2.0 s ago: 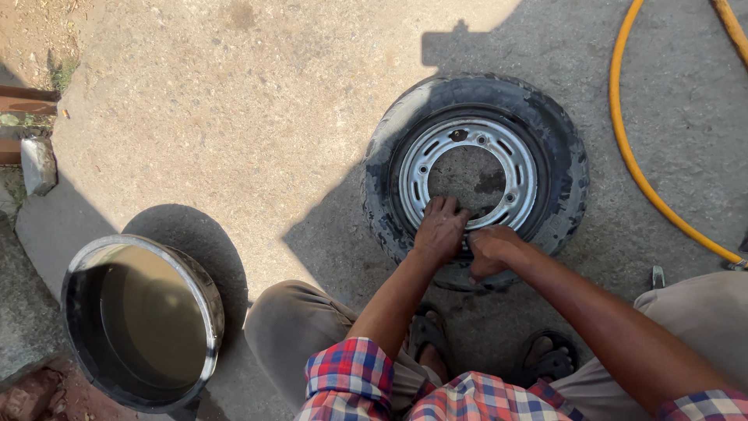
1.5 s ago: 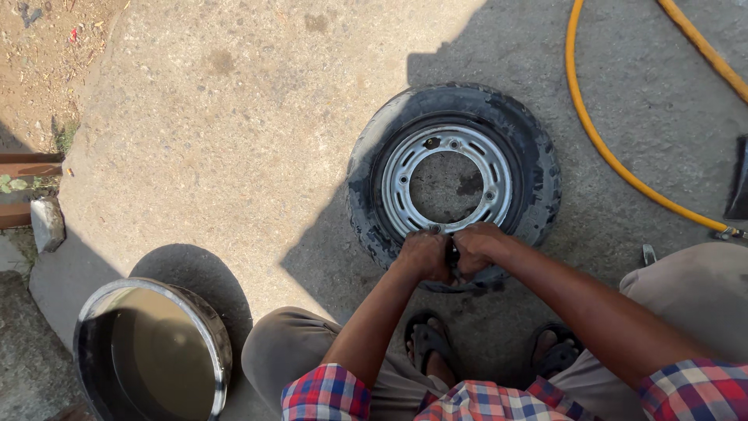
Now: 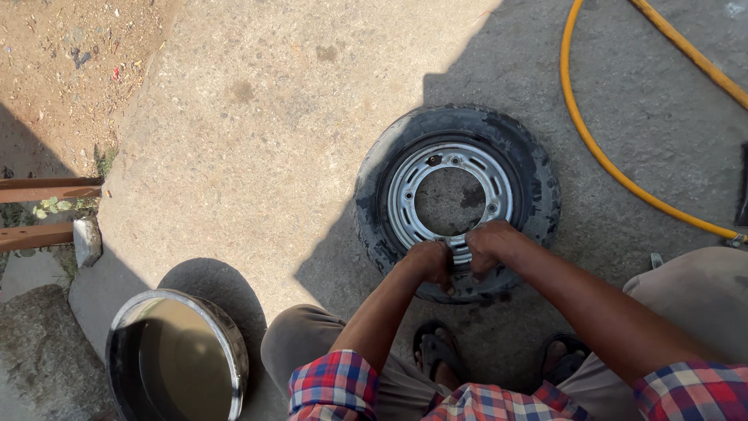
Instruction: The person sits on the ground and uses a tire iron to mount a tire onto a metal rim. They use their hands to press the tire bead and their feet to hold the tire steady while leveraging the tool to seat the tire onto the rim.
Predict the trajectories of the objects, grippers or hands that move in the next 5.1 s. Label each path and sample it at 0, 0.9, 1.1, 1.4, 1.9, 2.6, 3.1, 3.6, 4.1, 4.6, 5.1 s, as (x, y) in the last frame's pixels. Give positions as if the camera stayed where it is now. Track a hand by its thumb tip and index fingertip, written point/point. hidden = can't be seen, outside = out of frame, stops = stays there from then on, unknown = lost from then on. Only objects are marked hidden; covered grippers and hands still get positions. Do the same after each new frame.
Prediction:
black tire on silver rim: (456, 203) (452, 202) (446, 207) (453, 207) (457, 208) (487, 227) (452, 198) (448, 207) (436, 187) (425, 178) (428, 179)
steel tire iron: (656, 261) (656, 261) (656, 261) (656, 261) (656, 261) (677, 366) (690, 372) (602, 281) (469, 141) (452, 169) (448, 176)
left hand: (446, 294)/(443, 269) (451, 306)/(448, 262) (448, 313)/(445, 264) (446, 313)/(447, 259) (451, 310)/(452, 264) (481, 325)/(476, 278) (446, 293)/(451, 268) (438, 300)/(444, 265) (426, 288)/(429, 259) (421, 283)/(427, 249) (424, 284)/(428, 252)
right hand: (479, 283)/(485, 259) (481, 273)/(478, 266) (489, 289)/(473, 266) (487, 284)/(476, 264) (485, 292)/(474, 267) (693, 407)/(715, 402) (680, 370)/(683, 366) (731, 200)/(730, 196) (475, 95)/(468, 109) (453, 130)/(450, 144) (444, 136)/(441, 150)

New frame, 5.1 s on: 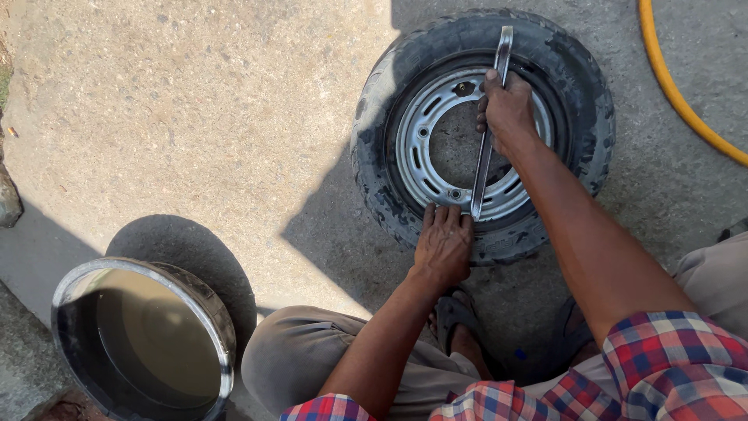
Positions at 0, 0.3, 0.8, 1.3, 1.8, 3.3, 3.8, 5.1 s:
black tire on silver rim: (482, 138) (485, 136) (492, 138) (487, 147) (486, 149) (484, 160) stops
steel tire iron: (490, 124) (483, 127) (469, 165) (503, 301) (546, 308) (563, 273) (565, 293) (597, 277)
left hand: (458, 258)/(463, 220) (460, 262)/(465, 221) (467, 256)/(473, 218) (477, 264)/(472, 220) (482, 258)/(479, 212) outside outside outside
right hand: (491, 69)/(483, 89) (478, 74)/(474, 92) (445, 171)/(452, 180) (468, 325)/(493, 328) (559, 385)/(537, 323) (572, 307)/(574, 296) (577, 327)/(581, 316) (659, 325)/(659, 322)

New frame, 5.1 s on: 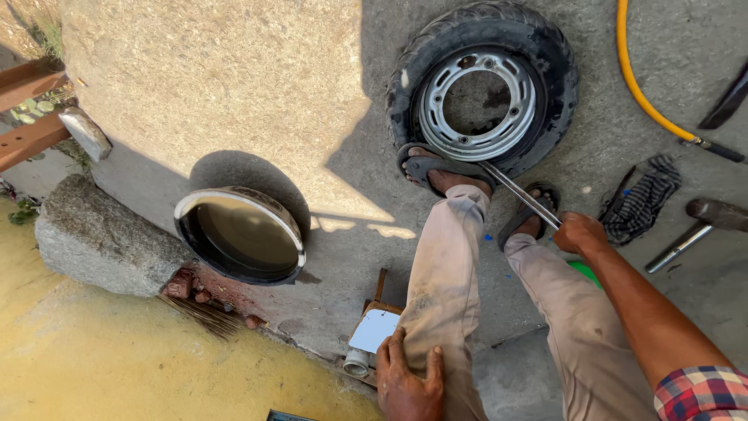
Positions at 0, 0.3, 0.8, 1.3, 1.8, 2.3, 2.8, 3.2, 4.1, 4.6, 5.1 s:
steel tire iron: (534, 206) (546, 203) (581, 175) (548, 91) (515, 92) (515, 91) (528, 94) (519, 83) (524, 93) (520, 109) (458, 145)
left hand: (434, 355)/(400, 332) (429, 359)/(395, 336) (433, 361)/(395, 336) (412, 344)/(375, 316) (420, 327)/(386, 307) (419, 331)/(384, 310) (415, 328)/(384, 311) (422, 330)/(392, 315) (425, 335)/(397, 320) (413, 260)/(394, 251) (426, 202)/(419, 198)
right hand: (562, 232)/(564, 227) (587, 231)/(586, 226) (602, 205)/(604, 184) (564, 115)/(564, 90) (521, 114)/(524, 101) (526, 113)/(528, 90) (537, 115)/(541, 93) (526, 112)/(527, 91) (541, 114)/(537, 98) (538, 129)/(544, 130) (482, 147)/(497, 148)

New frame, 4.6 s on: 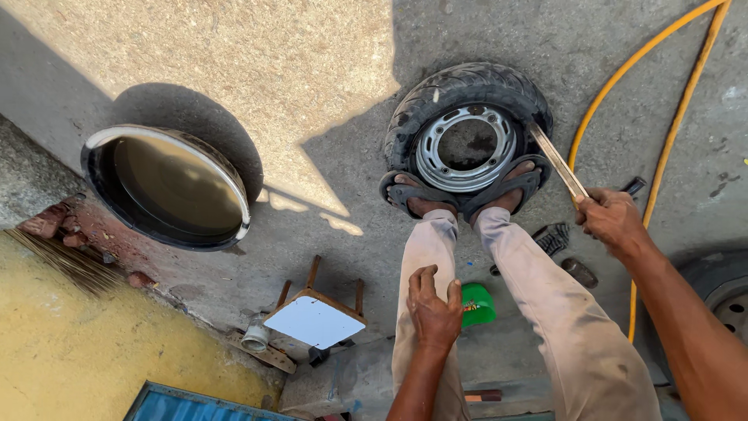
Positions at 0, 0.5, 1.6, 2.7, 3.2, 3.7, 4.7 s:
black tire on silver rim: (467, 137) (467, 137) (473, 145) (487, 142) stops
steel tire iron: (566, 175) (481, 174) (484, 167) (373, 163) (357, 133) (384, 241) (458, 203)
left hand: (457, 283)/(435, 268) (479, 233)/(464, 223) (435, 143)/(407, 108) (350, 169)/(353, 171) (338, 136)/(336, 141) (367, 271)/(364, 273) (438, 222)/(431, 218)
right hand: (579, 200)/(576, 199) (505, 185)/(513, 189) (502, 171)/(514, 176) (422, 276)/(416, 255) (512, 259)/(513, 245) (528, 321)/(528, 303) (476, 213)/(469, 222)

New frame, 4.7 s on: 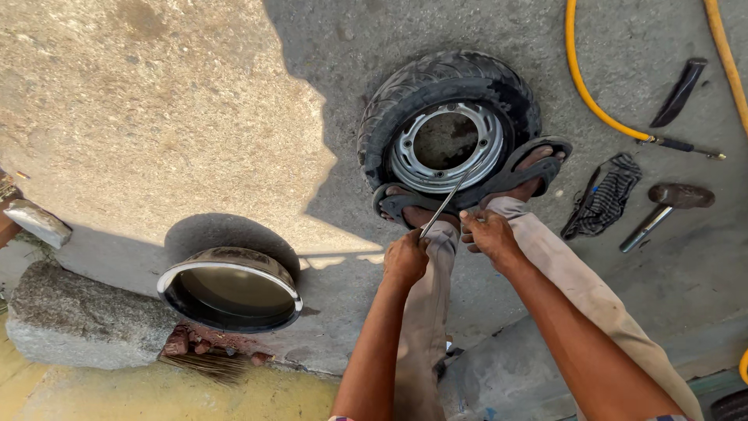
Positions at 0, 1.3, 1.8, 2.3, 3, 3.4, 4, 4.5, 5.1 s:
steel tire iron: (443, 207) (442, 182) (471, 213) (517, 215) (575, 159) (577, 166) (555, 152) (561, 138) (561, 138)
left hand: (427, 239)/(423, 235) (411, 194)/(410, 196) (474, 222)/(466, 233) (539, 220)/(537, 232) (394, 231)/(401, 230) (404, 211)/(409, 206) (397, 202)/(403, 200) (381, 196)/(388, 190) (379, 225)/(384, 216)
right hand: (464, 212)/(467, 219) (457, 170)/(459, 173) (487, 196)/(480, 203) (541, 257)/(537, 235) (616, 167)/(616, 160) (628, 171)/(628, 163) (593, 160)/(598, 154) (606, 125)/(604, 120) (595, 158)/(595, 144)

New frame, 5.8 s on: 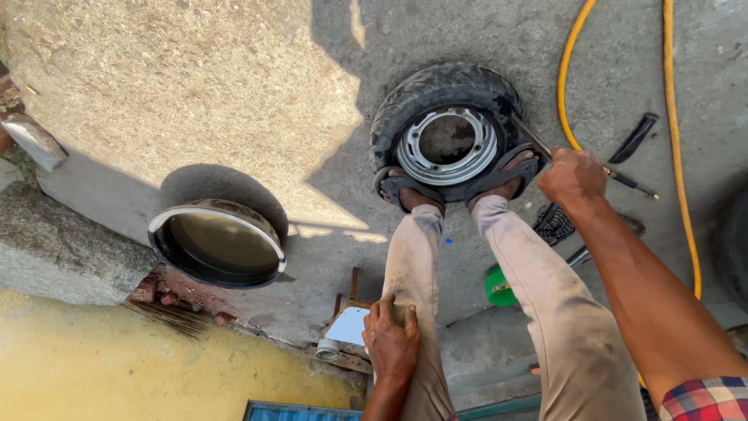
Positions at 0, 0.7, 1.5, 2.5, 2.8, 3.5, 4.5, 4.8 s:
steel tire iron: (543, 150) (542, 138) (549, 160) (445, 168) (448, 165) (511, 186) (556, 95) (545, 156)
left hand: (411, 310)/(390, 297) (408, 306)/(394, 300) (418, 297)/(405, 294) (467, 153)/(465, 153) (471, 150)/(471, 149) (444, 204)/(437, 198) (445, 192)/(442, 189) (466, 236)/(458, 231)
right hand: (553, 172)/(551, 160) (549, 158)/(554, 152) (556, 188)/(556, 185) (436, 173)/(437, 174) (434, 164)/(437, 163) (510, 193)/(509, 182) (589, 95)/(597, 90) (559, 171)/(552, 155)

